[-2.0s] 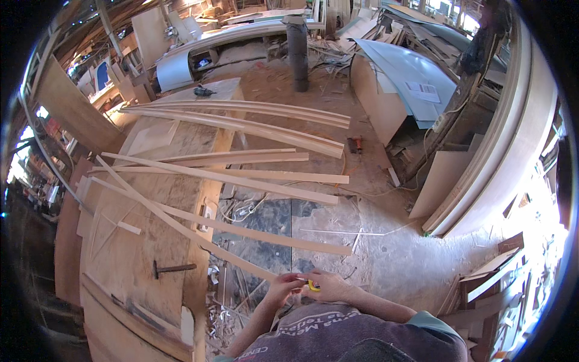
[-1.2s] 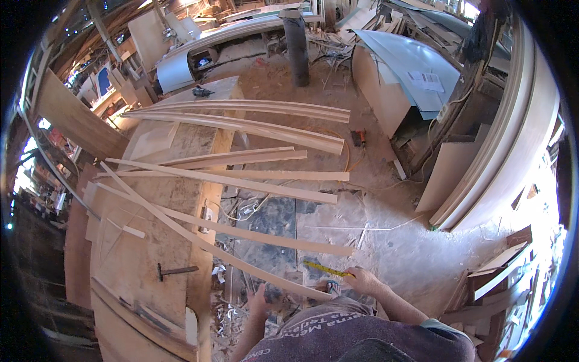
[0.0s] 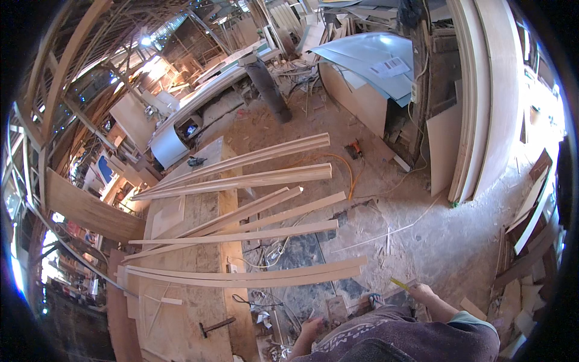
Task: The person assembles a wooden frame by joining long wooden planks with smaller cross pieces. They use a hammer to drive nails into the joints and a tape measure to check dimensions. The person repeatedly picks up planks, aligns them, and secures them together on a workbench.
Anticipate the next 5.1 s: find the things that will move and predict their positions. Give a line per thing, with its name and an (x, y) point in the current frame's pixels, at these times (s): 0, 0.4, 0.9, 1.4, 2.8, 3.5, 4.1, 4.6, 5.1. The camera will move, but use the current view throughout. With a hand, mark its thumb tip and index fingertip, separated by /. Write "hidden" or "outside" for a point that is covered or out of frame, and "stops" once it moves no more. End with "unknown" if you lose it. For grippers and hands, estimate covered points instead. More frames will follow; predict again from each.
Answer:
yellow tape measure: (411, 290) (419, 297) (415, 290) (418, 294) (410, 290) (408, 291) (391, 291) (375, 290) (309, 315)
left hand: (321, 317)/(321, 318) (324, 339)/(322, 343) (326, 330)/(324, 332) (327, 333)/(322, 336) (325, 333)/(323, 335) (325, 333)/(323, 335) (325, 340)/(322, 342) outside outside
right hand: (409, 290)/(413, 289) (416, 302)/(422, 303) (415, 295)/(417, 298) (417, 299)/(419, 300) (413, 294)/(411, 292) (409, 295)/(411, 297) (403, 292)/(403, 291) (386, 293)/(387, 291) (300, 317)/(304, 316)

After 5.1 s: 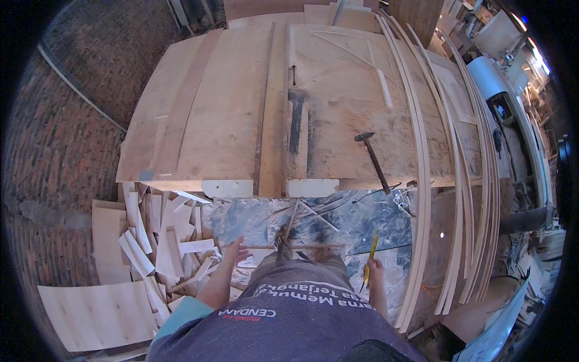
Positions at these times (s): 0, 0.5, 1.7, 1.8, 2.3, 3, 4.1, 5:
yellow tape measure: (368, 270) (357, 137) (320, 84) (319, 85) (319, 84) (318, 84) (318, 84) (369, 106)
left hand: (242, 236)/(242, 241) (216, 190)/(219, 197) (223, 188)/(219, 202) (223, 187)/(218, 202) (223, 190)/(220, 199) (223, 194)/(220, 201) (223, 193)/(221, 199) (225, 190)/(228, 198)
right hand: (369, 260)/(367, 262) (352, 135)/(354, 137) (315, 85)/(318, 86) (315, 85)/(318, 86) (315, 86)/(318, 86) (314, 85)/(317, 86) (314, 85)/(317, 86) (377, 155)/(388, 151)

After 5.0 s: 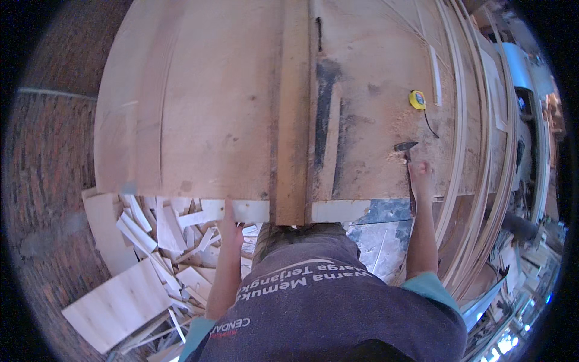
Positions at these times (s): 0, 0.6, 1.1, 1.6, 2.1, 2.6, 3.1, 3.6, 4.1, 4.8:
hammer with dark wooden handle: (410, 163) (390, 155) (337, 152) (326, 172) (323, 126) (322, 125) (320, 123) (320, 121) (317, 127) (357, 5)
left hand: (227, 202)/(231, 204) (308, 203)/(264, 192) (310, 202)/(256, 194) (314, 201)/(263, 190) (325, 152)/(274, 143) unknown
right hand: (411, 164)/(423, 160) (390, 169)/(391, 169) (345, 158)/(344, 147) (339, 177)/(331, 164) (333, 134)/(327, 119) (333, 133)/(325, 118) (332, 131)/(325, 118) (332, 130)/(324, 115) (329, 134)/(320, 121) (362, 21)/(361, 12)

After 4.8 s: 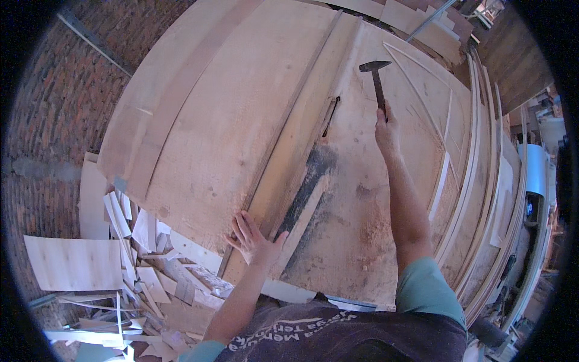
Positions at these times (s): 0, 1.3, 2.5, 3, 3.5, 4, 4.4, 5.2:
hammer with dark wooden handle: (379, 92) (367, 71) (272, 278) (265, 268) (348, 271) (359, 276) stops
left hand: (284, 235)/(242, 212) (285, 239)/(242, 217) (232, 268)/(229, 254) (231, 266)/(229, 252) (241, 260)/(222, 238) (275, 264)/(260, 244) (298, 268)/(302, 251) (271, 292)/(272, 277)
right hand: (378, 112)/(382, 100) (368, 89)/(374, 79) (274, 287)/(279, 275) (271, 279)/(274, 268) (345, 279)/(353, 271) (377, 272)/(380, 267) (370, 311)/(369, 311) (340, 275)/(346, 273)

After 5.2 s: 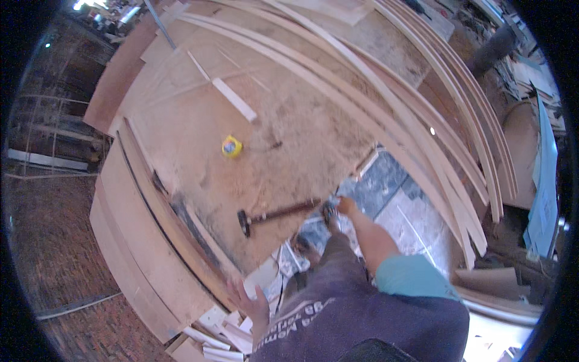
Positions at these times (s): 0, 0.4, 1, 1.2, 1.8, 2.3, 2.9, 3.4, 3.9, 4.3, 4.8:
short pale wood piece: (235, 100) (235, 100) (235, 100) (235, 100) (235, 100) (235, 100) (235, 100) (235, 100) (235, 100) (236, 94) (216, 110)
black power cord with plug: hidden hidden (356, 214) (370, 225) (355, 237) (352, 227) (357, 216) (364, 212) (360, 214) hidden hidden
left hand: (258, 288)/(240, 281) (274, 285)/(257, 277) (262, 278)/(247, 270) (264, 275)/(249, 265) (273, 261)/(257, 248) (276, 255)/(260, 243) (283, 253)/(269, 244) (281, 257)/(266, 249) (259, 280)/(254, 280) (238, 287)/(234, 288) (247, 276)/(240, 277)
right hand: (334, 206)/(337, 199) (324, 209)/(328, 205) (377, 245)/(375, 250) (404, 248)/(401, 249) (398, 222)/(399, 216) (367, 185)/(367, 187) (364, 179)/(363, 184) (366, 179)/(368, 179) (358, 160)/(362, 161) (256, 112)/(260, 102) (237, 128)/(239, 110)

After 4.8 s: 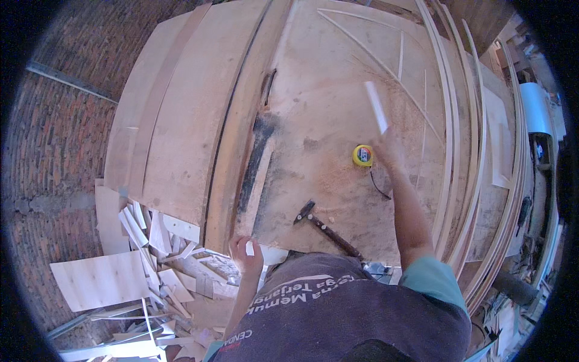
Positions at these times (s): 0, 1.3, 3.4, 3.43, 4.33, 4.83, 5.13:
short pale wood piece: (377, 109) (294, 120) (298, 106) stops
left hand: (254, 242)/(250, 239) (241, 228)/(219, 219) stops
right hand: (372, 140)/(387, 130) (292, 127)/(296, 113) (293, 112)/(297, 102) (293, 112)/(297, 102) (295, 109)/(298, 98) stops

